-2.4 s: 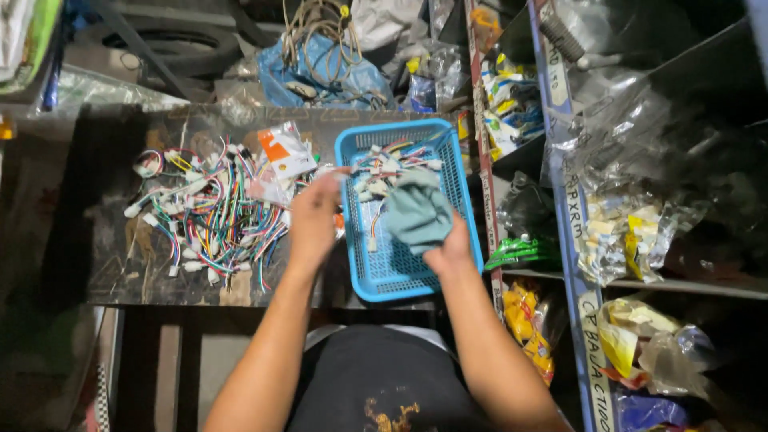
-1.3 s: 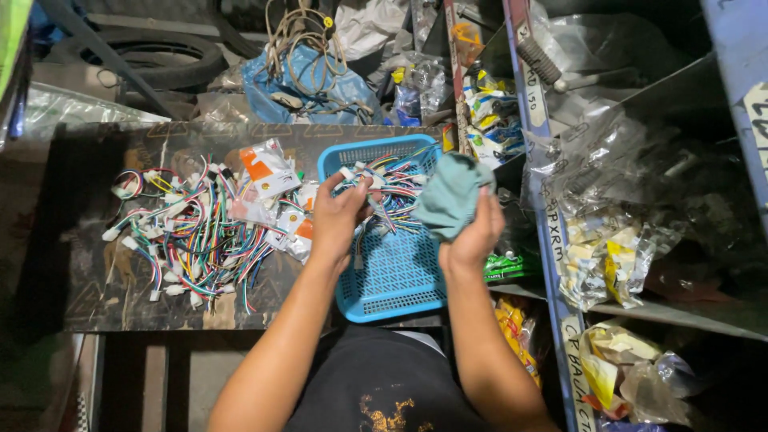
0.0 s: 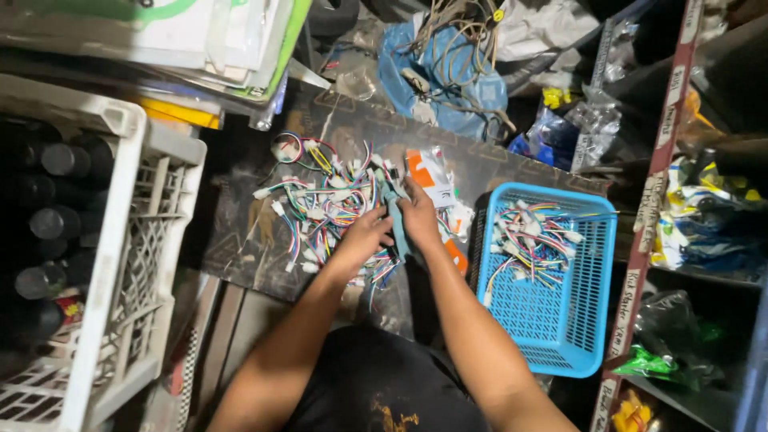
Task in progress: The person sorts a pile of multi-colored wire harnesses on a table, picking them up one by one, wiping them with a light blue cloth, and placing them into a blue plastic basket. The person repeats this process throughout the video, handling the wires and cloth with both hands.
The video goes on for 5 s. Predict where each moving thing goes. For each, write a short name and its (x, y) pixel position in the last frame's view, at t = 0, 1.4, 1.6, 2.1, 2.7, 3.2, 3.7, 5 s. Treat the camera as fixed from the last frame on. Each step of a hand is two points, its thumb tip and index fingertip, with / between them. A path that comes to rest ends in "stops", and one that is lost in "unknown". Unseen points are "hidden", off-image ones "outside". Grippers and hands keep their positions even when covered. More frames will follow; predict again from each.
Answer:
light blue cloth: (396, 216) (480, 245) (487, 287) (604, 283) (568, 350) (601, 309) (586, 310) (619, 299)
wire harness with black plug: hidden (439, 215) (484, 251) (576, 284) (576, 310) (577, 334) (570, 331) (601, 313)
left hand: (390, 218)/(386, 209) (452, 221)/(441, 235) (500, 244)/(488, 245) (572, 286)/(571, 311) (562, 342)/(538, 357) (568, 340)/(569, 333) (555, 336)/(552, 338) (606, 315)/(605, 309)
right hand: (398, 203)/(405, 176) (510, 230)/(495, 215) (494, 270)/(485, 272) (619, 291)/(605, 266) (579, 323)/(566, 328) (633, 311)/(625, 294) (567, 338)/(574, 326) (635, 291)/(627, 301)

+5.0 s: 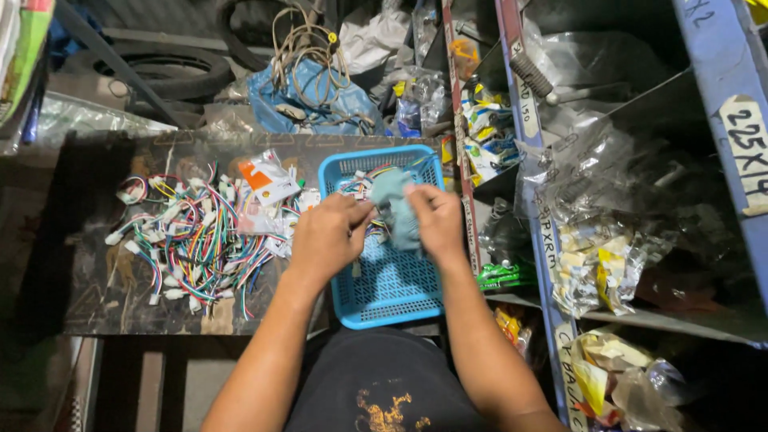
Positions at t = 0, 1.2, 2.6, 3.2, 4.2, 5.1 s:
light blue cloth: (397, 206) (384, 219) (368, 261) (380, 236) (333, 256) (346, 244)
wire harness with black plug: (377, 221) (378, 221) (366, 219) (314, 203) (298, 212) (338, 255)
left hand: (368, 218)/(371, 214) (371, 219)/(376, 219) (370, 221)/(372, 208) (265, 171)/(270, 166) (284, 183)/(301, 187) (318, 194)/(335, 198)
right hand: (408, 194)/(405, 205) (389, 218)/(383, 209) (364, 235)/(365, 243) (379, 235)/(380, 232) (318, 235)/(320, 237) (336, 216)/(343, 225)

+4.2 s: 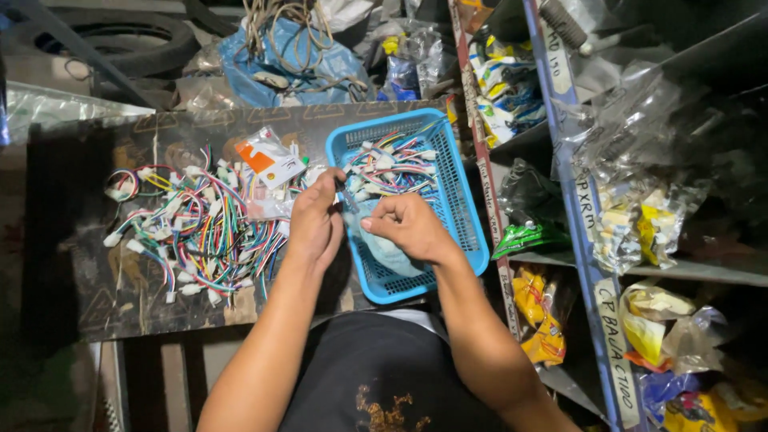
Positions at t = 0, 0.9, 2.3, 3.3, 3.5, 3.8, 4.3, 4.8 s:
light blue cloth: (386, 246) (398, 232) (427, 257) (263, 219) (253, 219) (254, 219) (263, 230) (348, 190)
wire harness with black plug: (348, 206) (391, 245) (416, 162) hidden hidden hidden hidden hidden
wire harness with large white plug: hidden hidden hidden hidden hidden (237, 206) (245, 189) (330, 156)
left hand: (334, 179)/(350, 181) (365, 186)/(382, 187) (358, 191)/(341, 184) (246, 236)/(263, 232) (225, 233)/(235, 223) (231, 228)/(237, 221) (241, 202)/(248, 201) (325, 197)/(328, 194)
right hand: (368, 226)/(370, 228) (385, 206)/(393, 214) (405, 236)/(388, 226) (268, 211)/(262, 186) (248, 206)/(249, 189) (243, 221)/(249, 214) (256, 220)/(253, 212) (352, 171)/(347, 154)

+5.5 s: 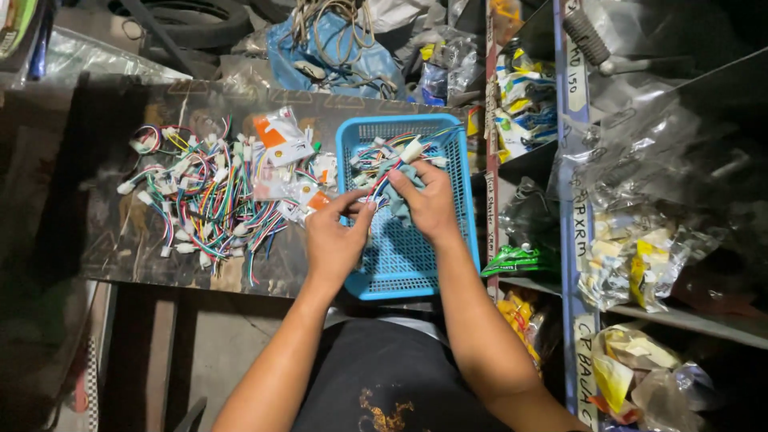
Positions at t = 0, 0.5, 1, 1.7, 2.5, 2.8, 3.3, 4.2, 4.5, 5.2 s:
light blue cloth: (401, 196) (369, 215) (378, 202) (398, 213) (405, 217) (404, 226) (439, 201) (415, 217) (404, 231) (420, 216)
wire harness with large white plug: (389, 175) (364, 186) (351, 195) (372, 214) (384, 210) (387, 208) (379, 201) (403, 220) (386, 201) (357, 183)
left hand: (370, 210)/(368, 198) (352, 208)/(349, 209) (330, 187)/(333, 193) (368, 194)/(372, 192) (374, 201)/(373, 196) (388, 202)/(387, 194) (367, 190)/(369, 180) (408, 203)/(405, 178) (401, 180)/(398, 185) (308, 149)/(324, 152)
right hand: (386, 177)/(394, 187) (365, 189)/(372, 203) (372, 182)/(374, 194) (388, 186)/(391, 192) (388, 198)/(398, 208) (393, 201)/(398, 213) (441, 178)/(435, 184) (405, 201)/(400, 193) (397, 202)/(395, 214) (414, 201)/(414, 213)

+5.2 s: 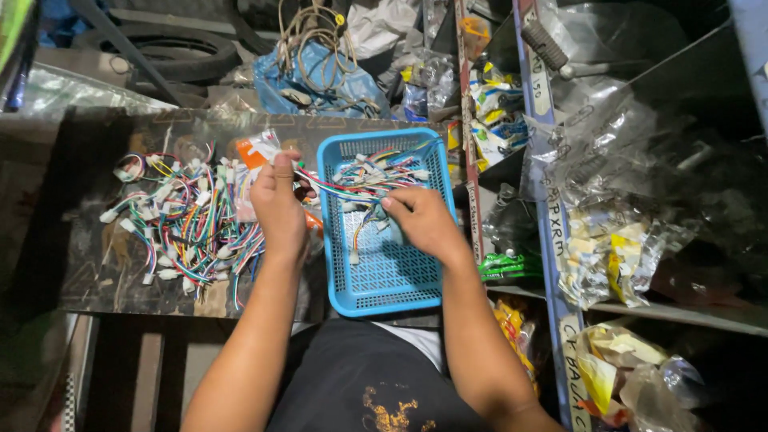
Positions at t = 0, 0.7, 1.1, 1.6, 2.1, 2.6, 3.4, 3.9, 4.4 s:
light blue cloth: (394, 220) (383, 226) (378, 225) (391, 199) (366, 216) (359, 238) (356, 234) (356, 224) (409, 178)
wire harness with large white plug: (330, 188) (364, 189) (359, 181) (342, 191) (358, 187) (306, 179) (301, 178) (340, 178) (327, 176)
left hand: (279, 156)/(296, 159) (371, 189)/(372, 172) (358, 173)/(362, 184) (324, 153)/(334, 161) (360, 178)/(356, 187) (250, 141)/(269, 148) (243, 141)/(262, 149) (330, 162)/(330, 170) (328, 164)/(333, 167)
right hand: (387, 205)/(388, 217) (376, 198)/(369, 214) (368, 193)/(377, 219) (399, 167)/(391, 182) (361, 198)/(372, 213) (358, 224)/(378, 238) (347, 216)/(365, 233) (354, 204)/(354, 211) (431, 164)/(426, 167)

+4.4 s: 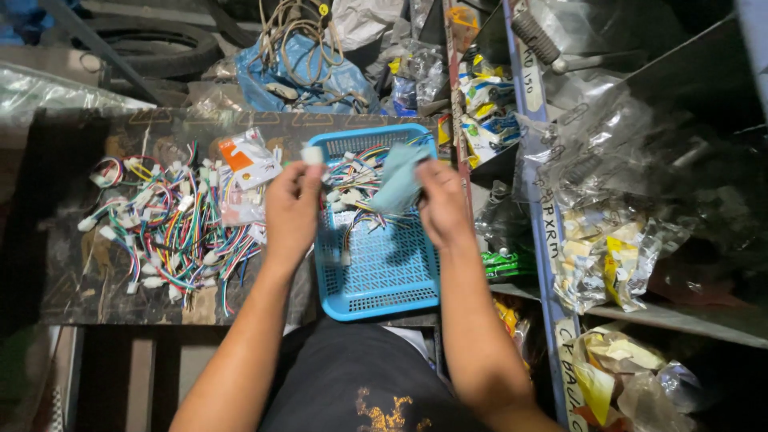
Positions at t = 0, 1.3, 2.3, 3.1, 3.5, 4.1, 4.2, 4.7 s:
light blue cloth: (400, 179) (372, 203) (368, 198) (368, 210) (363, 200) (371, 210) (380, 211) (351, 260)
wire harness with large white plug: (316, 180) (350, 220) (350, 195) (341, 221) (335, 224) (342, 224) (327, 238) (335, 218)
left hand: (315, 168)/(321, 170) (362, 220)/(373, 215) (319, 210)/(339, 213) (358, 223)/(357, 225) (339, 221)/(348, 246) (345, 226)/(344, 252) (333, 228)/(338, 241) (342, 223)/(340, 212)
right hand: (422, 164)/(417, 167) (379, 188)/(368, 207) (399, 187)/(377, 183) (349, 209)/(356, 190) (383, 194)/(378, 171) (377, 201)/(382, 179) (376, 210)/(374, 193) (339, 256)/(341, 253)

